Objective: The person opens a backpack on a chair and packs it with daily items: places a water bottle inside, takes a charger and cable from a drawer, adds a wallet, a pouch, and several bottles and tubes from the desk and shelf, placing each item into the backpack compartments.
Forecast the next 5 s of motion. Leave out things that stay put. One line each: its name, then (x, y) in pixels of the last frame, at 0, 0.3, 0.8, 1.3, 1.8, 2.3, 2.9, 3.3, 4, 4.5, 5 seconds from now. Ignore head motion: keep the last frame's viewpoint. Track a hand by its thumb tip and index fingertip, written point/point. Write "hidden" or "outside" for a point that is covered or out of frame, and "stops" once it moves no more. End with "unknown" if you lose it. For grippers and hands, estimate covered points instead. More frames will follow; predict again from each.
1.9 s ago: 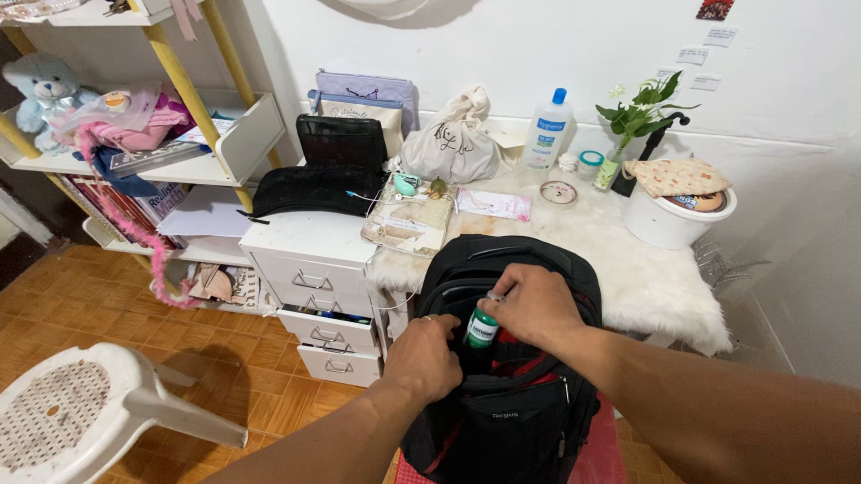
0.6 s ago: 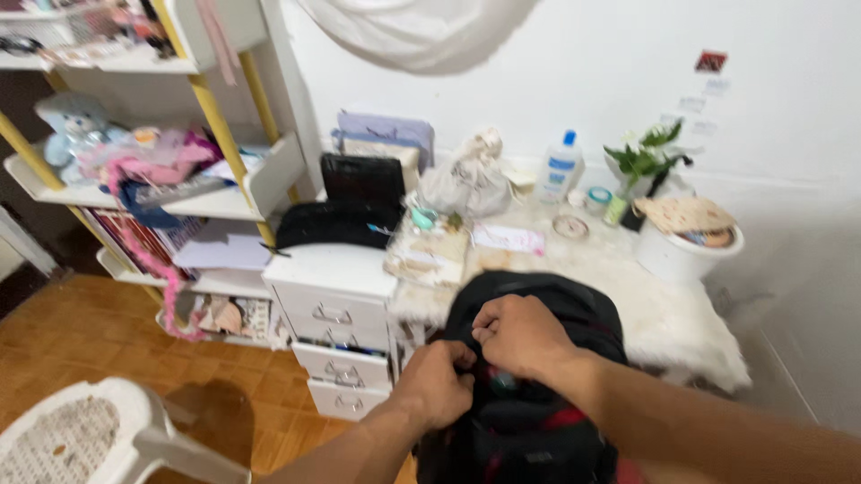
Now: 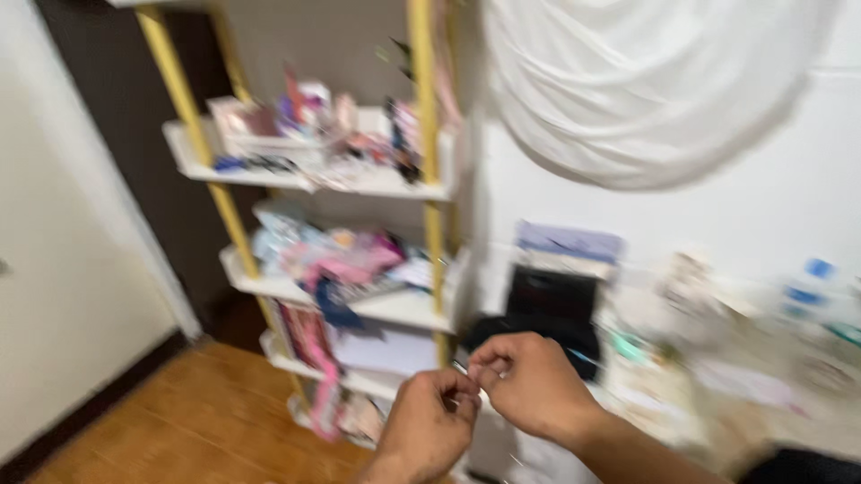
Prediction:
black backpack with red lining: (807, 469) (807, 469) (807, 469) (807, 469) (807, 469) (807, 469) (807, 469) (807, 469) (807, 469) outside outside
small silver and pink spray bottle: hidden hidden hidden (335, 128) (335, 120) (303, 119) (326, 198) (390, 258) outside outside outside
left hand: (474, 395)/(475, 396) (377, 301)/(380, 301) (325, 190)/(331, 192) (310, 141)/(314, 145) (304, 139)/(308, 142) (275, 124)/(306, 132) (295, 212)/(334, 215) (350, 272)/(397, 276) outside outside outside
right hand: (473, 371)/(476, 370) (387, 280)/(390, 283) (345, 144)/(352, 143) (331, 131)/(340, 118) (332, 98)/(339, 93) (312, 76)/(316, 91) (332, 139)/(339, 170) (401, 184)/(410, 220) outside outside outside

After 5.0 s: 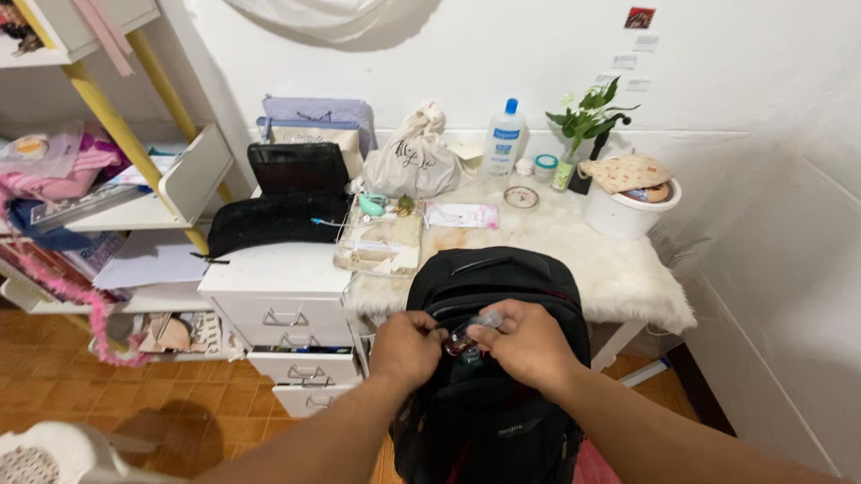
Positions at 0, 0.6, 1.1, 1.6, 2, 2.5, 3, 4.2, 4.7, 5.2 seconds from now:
black backpack with red lining: (491, 370) (483, 371) (486, 371) (490, 371) (491, 367) (493, 371) (494, 381) (494, 364) (386, 317) (386, 317)
small silver and pink spray bottle: (471, 333) (458, 349) hidden hidden hidden hidden hidden hidden hidden hidden
left hand: (445, 332)/(437, 335) (446, 324)/(441, 329) (442, 337)/(444, 336) (458, 369)/(444, 364) (445, 367)/(430, 364) (442, 365)/(431, 362) (446, 367)/(417, 358) (423, 365)/(412, 342) (214, 258)/(224, 258) outside
right hand: (472, 334)/(478, 324) (447, 358)/(450, 345) (491, 340)/(492, 319) (506, 373)/(491, 373) (504, 388)/(477, 381) (513, 419)/(470, 369) (501, 396)/(492, 385) (498, 375)/(513, 365) (245, 263)/(276, 249) outside

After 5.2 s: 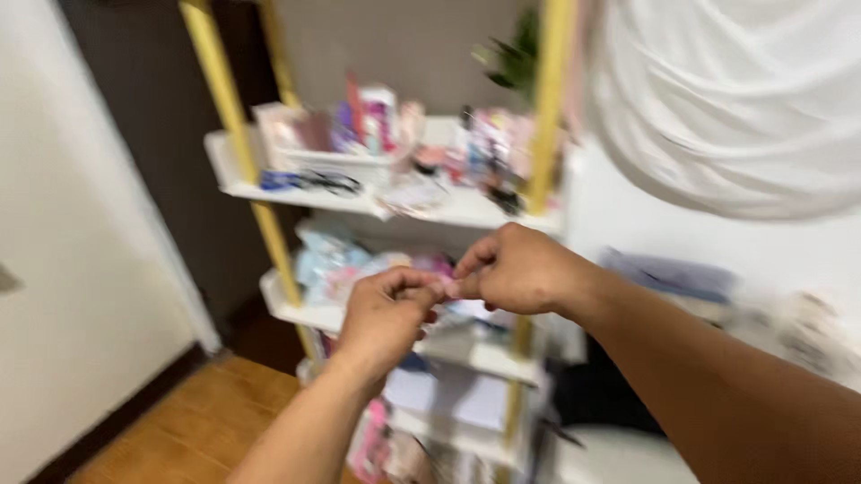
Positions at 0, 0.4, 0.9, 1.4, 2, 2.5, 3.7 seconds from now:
white roll-on deodorant with red cap: hidden hidden hidden hidden (361, 108) (411, 175) outside
left hand: (439, 292)/(442, 292) (366, 188)/(372, 191) (346, 134)/(352, 138) (348, 130)/(353, 136) (343, 121)/(345, 116) (406, 204)/(412, 199) outside
right hand: (449, 296)/(464, 292) (382, 179)/(393, 179) (414, 110)/(417, 111) (373, 146)/(386, 137) (380, 86)/(389, 99) (434, 153)/(435, 175) outside

